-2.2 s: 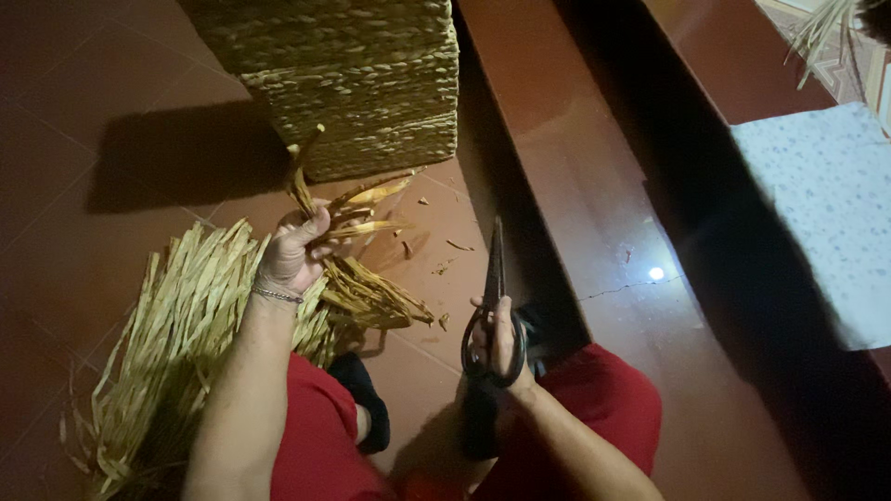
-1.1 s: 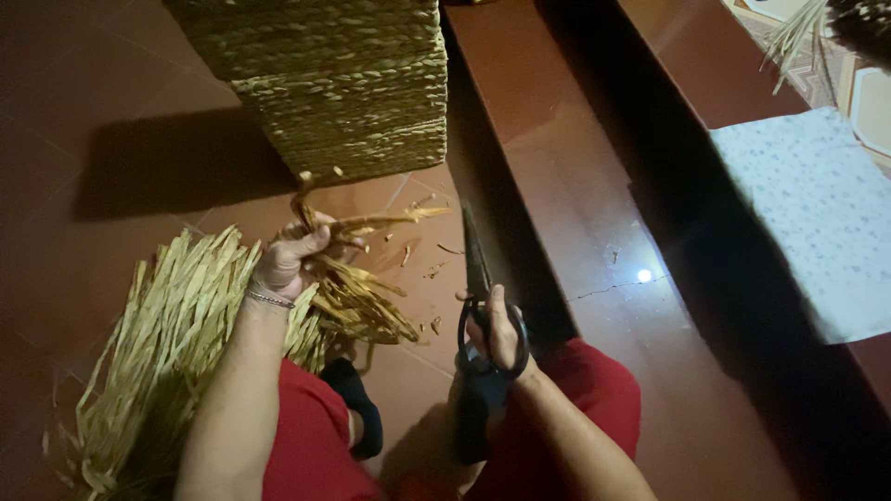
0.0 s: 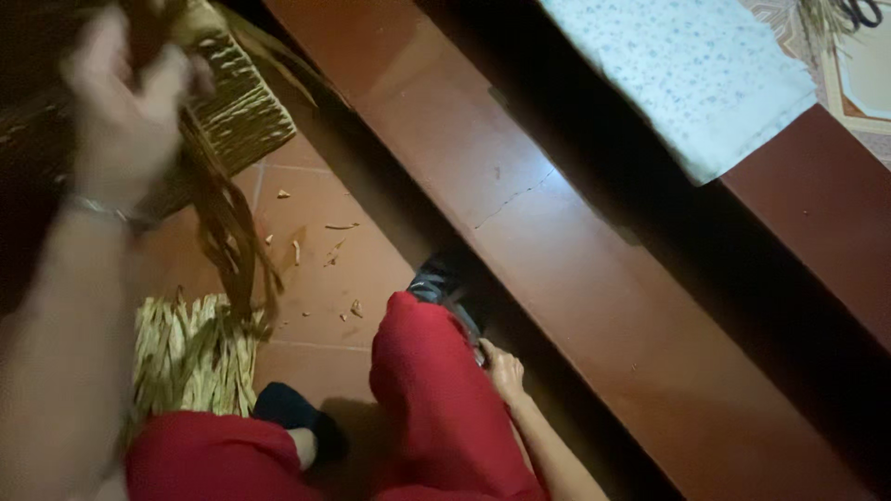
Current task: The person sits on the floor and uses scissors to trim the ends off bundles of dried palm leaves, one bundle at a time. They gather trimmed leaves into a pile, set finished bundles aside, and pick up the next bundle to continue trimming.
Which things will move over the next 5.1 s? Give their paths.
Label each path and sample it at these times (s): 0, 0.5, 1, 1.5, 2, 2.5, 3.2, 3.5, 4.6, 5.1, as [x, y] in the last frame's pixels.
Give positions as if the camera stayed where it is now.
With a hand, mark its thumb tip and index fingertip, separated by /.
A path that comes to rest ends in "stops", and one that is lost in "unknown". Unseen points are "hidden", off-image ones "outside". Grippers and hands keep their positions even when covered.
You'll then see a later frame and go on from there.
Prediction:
large black scissors: [471, 334] [463, 335] [475, 362] [463, 338] [467, 343] [467, 343] hidden hidden hidden [469, 331]
bundle of long dried palm leaves: [202, 160] [528, 75] [554, 233] [553, 243] [550, 228] [568, 205] [524, 247] stops
small bunch of dried palm leaves: hidden hidden hidden hidden hidden hidden hidden hidden [235, 285] [191, 273]
left hand: [168, 53]/[173, 32] [632, 83]/[682, 25] [611, 322]/[645, 294] [345, 274]/[351, 258] [245, 282]/[251, 271] [239, 286]/[244, 276] [218, 293]/[219, 287] [236, 334]/[241, 338] [232, 276]/[229, 272] [192, 262]/[192, 253]
right hand: [475, 351]/[478, 334] [458, 361]/[469, 338] [461, 368]/[469, 337] [478, 365]/[480, 332] [480, 255]/[486, 230] [542, 219]/[589, 167] [506, 273]/[505, 260] [484, 338]/[482, 324] [474, 334]/[482, 308] [483, 342]/[490, 317]

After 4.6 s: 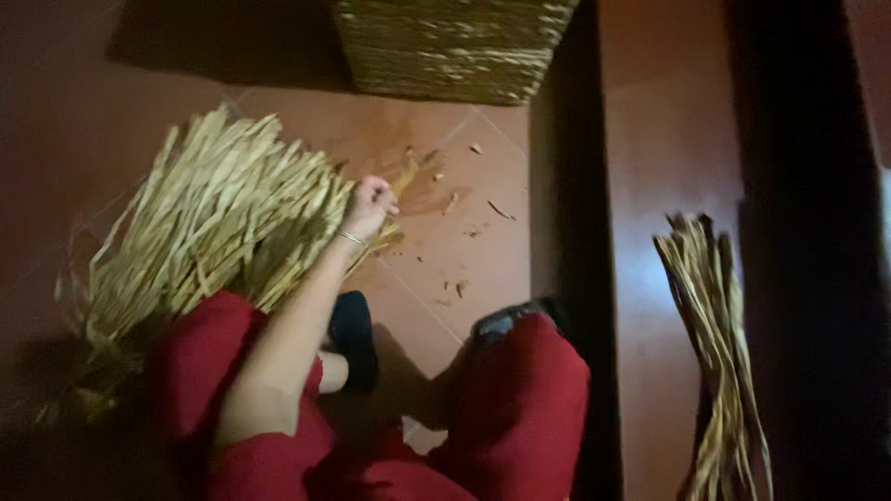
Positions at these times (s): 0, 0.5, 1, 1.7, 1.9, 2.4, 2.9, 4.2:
large black scissors: hidden [538, 383] [533, 390] [655, 365] [544, 344] [469, 322] [472, 307] [482, 290]
small bunch of dried palm leaves: [390, 195] [398, 178] [398, 202] [412, 242] [430, 217] [424, 260] [421, 275] [335, 222]
left hand: [394, 186]/[393, 181] [408, 171]/[410, 161] [406, 195]/[401, 192] [447, 188]/[451, 180] [447, 196]/[454, 188] [458, 228]/[469, 217] [460, 231]/[462, 239] [344, 220]/[337, 213]
right hand: [531, 382]/[554, 368] [532, 394]/[555, 380] [516, 414]/[545, 395] [677, 385]/[639, 317] [569, 321]/[542, 283] [465, 321]/[490, 278] [465, 313]/[483, 281] [501, 307]/[484, 301]

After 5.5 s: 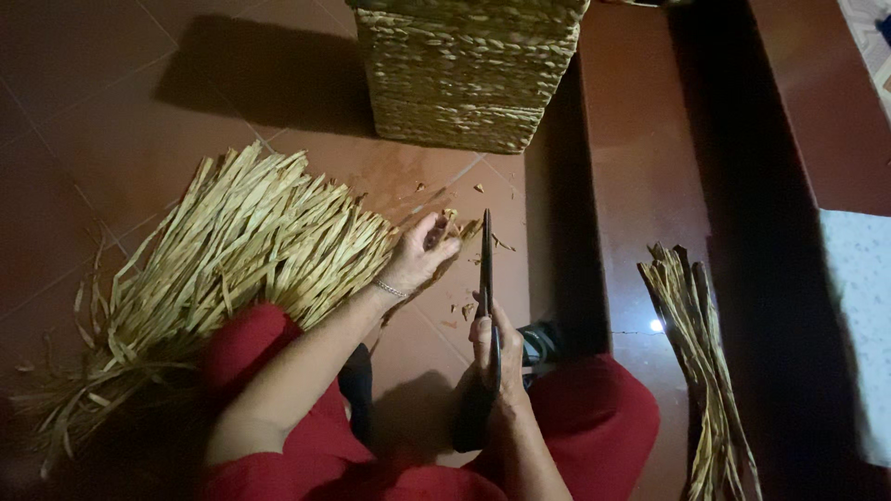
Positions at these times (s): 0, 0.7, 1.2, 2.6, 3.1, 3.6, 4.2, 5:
large black scissors: [489, 303] [488, 306] [484, 307] [506, 310] [501, 315] [498, 312] [456, 301] [470, 308]
small bunch of dried palm leaves: [432, 248] [439, 265] [437, 263] [329, 245] [356, 287] [355, 281] [374, 235] [404, 255]
left hand: [461, 243]/[457, 228] [464, 249]/[464, 252] [464, 251]/[467, 248] [331, 234]/[327, 234] [364, 288]/[363, 280] [377, 274]/[372, 268] [393, 241]/[380, 236] [417, 263]/[413, 254]
right hand: [484, 318]/[480, 294] [480, 323]/[493, 291] [476, 325]/[489, 294] [521, 303]/[493, 298] [516, 305]/[490, 304] [506, 304]/[483, 300] [461, 311]/[452, 304] [475, 313]/[456, 310]

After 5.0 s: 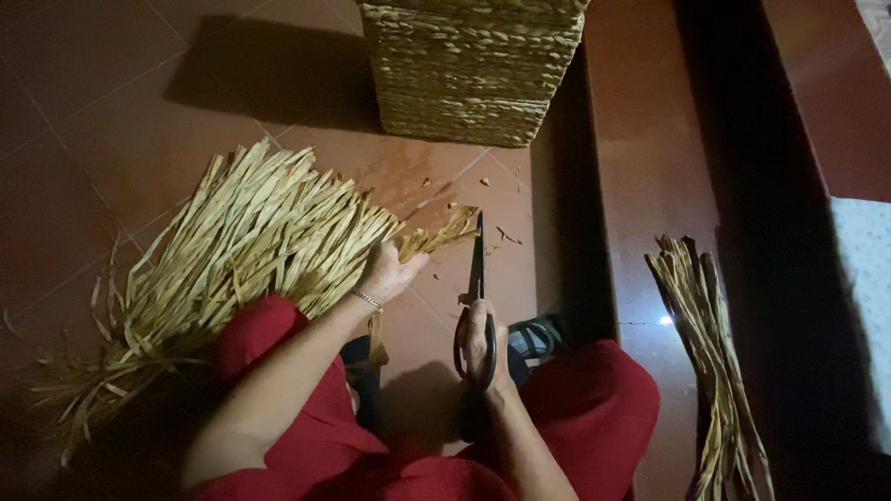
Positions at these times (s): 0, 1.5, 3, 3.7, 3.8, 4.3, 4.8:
large black scissors: [476, 299] [474, 298] [513, 286] [496, 285] [493, 287] [513, 286] [511, 296]
small bunch of dried palm leaves: [411, 248] [410, 259] [432, 297] [435, 297] [434, 298] [321, 255] [376, 268]
left hand: [424, 256]/[420, 246] [428, 266]/[423, 272] [440, 310]/[434, 308] [451, 309]/[438, 314] [447, 310]/[432, 319] [333, 212]/[336, 237] [388, 261]/[385, 272]
right hand: [481, 303]/[462, 301] [479, 302]/[460, 300] [481, 288]/[502, 271] [465, 300]/[485, 273] [463, 302]/[483, 275] [481, 298]/[498, 278] [493, 305]/[495, 298]

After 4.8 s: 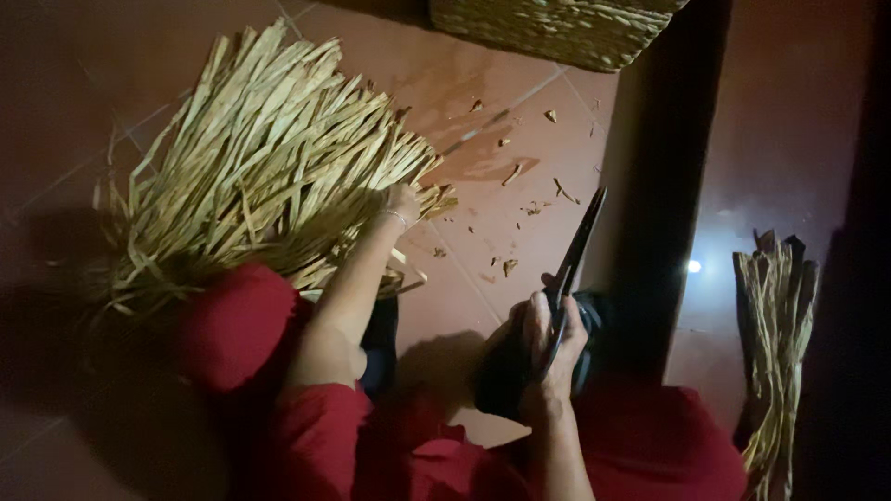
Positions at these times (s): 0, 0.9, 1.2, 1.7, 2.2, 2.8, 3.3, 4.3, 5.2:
large black scissors: [561, 288] [525, 278] [517, 277] [518, 288] [541, 283] [556, 280] [603, 309] [683, 362] [536, 315]
small bunch of dried palm leaves: [404, 202] [441, 170] [461, 194] [469, 208] [472, 208] [525, 268] [553, 296] [547, 297] [455, 206]
left hand: [419, 196]/[413, 206] [470, 171]/[441, 172] [490, 211]/[477, 214] [502, 231]/[493, 229] [504, 223]/[496, 223] [550, 276]/[550, 267] [541, 268]/[536, 218] [461, 139]/[486, 151] [450, 54]/[462, 57]
right hand: [538, 297]/[541, 285] [521, 287]/[515, 274] [513, 301]/[511, 271] [510, 313]/[513, 280] [536, 289]/[521, 272] [502, 296]/[542, 267] [567, 289]/[591, 284] [621, 356]/[641, 340] [499, 343]/[513, 308]

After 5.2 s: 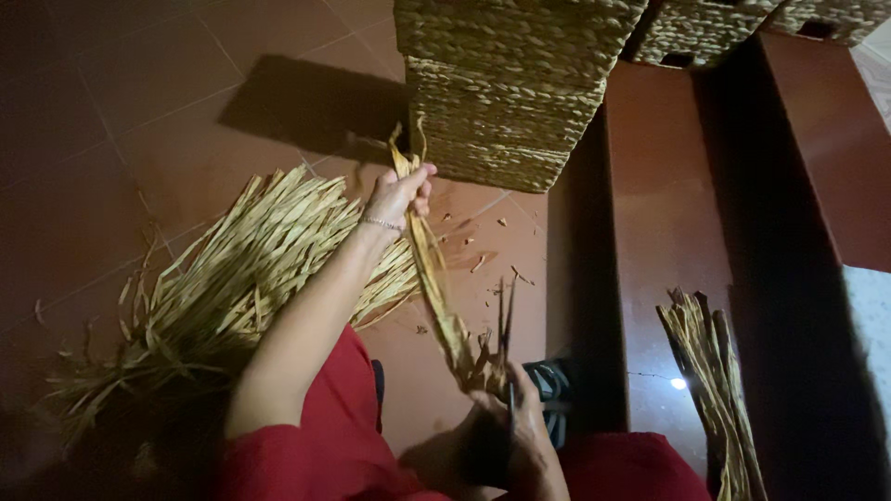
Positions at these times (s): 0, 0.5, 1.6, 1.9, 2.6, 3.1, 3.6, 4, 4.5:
large black scissors: [505, 365] [497, 343] [496, 338] [494, 334] [520, 328] [517, 321] [534, 326] [497, 341] [481, 330]
small bunch of dried palm leaves: [432, 271] [435, 211] [440, 225] [431, 221] [418, 235] [401, 235] [400, 239] [398, 228] [401, 240]
left hand: [424, 170]/[432, 172] [453, 224]/[460, 216] [446, 213]/[468, 233] [437, 214]/[458, 233] [419, 232]/[436, 247] [393, 233]/[417, 254] [393, 231]/[419, 257] [396, 206]/[430, 231] [407, 218]/[440, 243]
right hand: [476, 392]/[486, 363] [497, 352]/[489, 338] [516, 339]/[481, 328] [518, 336]/[480, 319] [541, 329]/[504, 320] [540, 324]/[502, 306] [557, 327]/[517, 319] [523, 339]/[478, 336] [519, 332]/[459, 318]

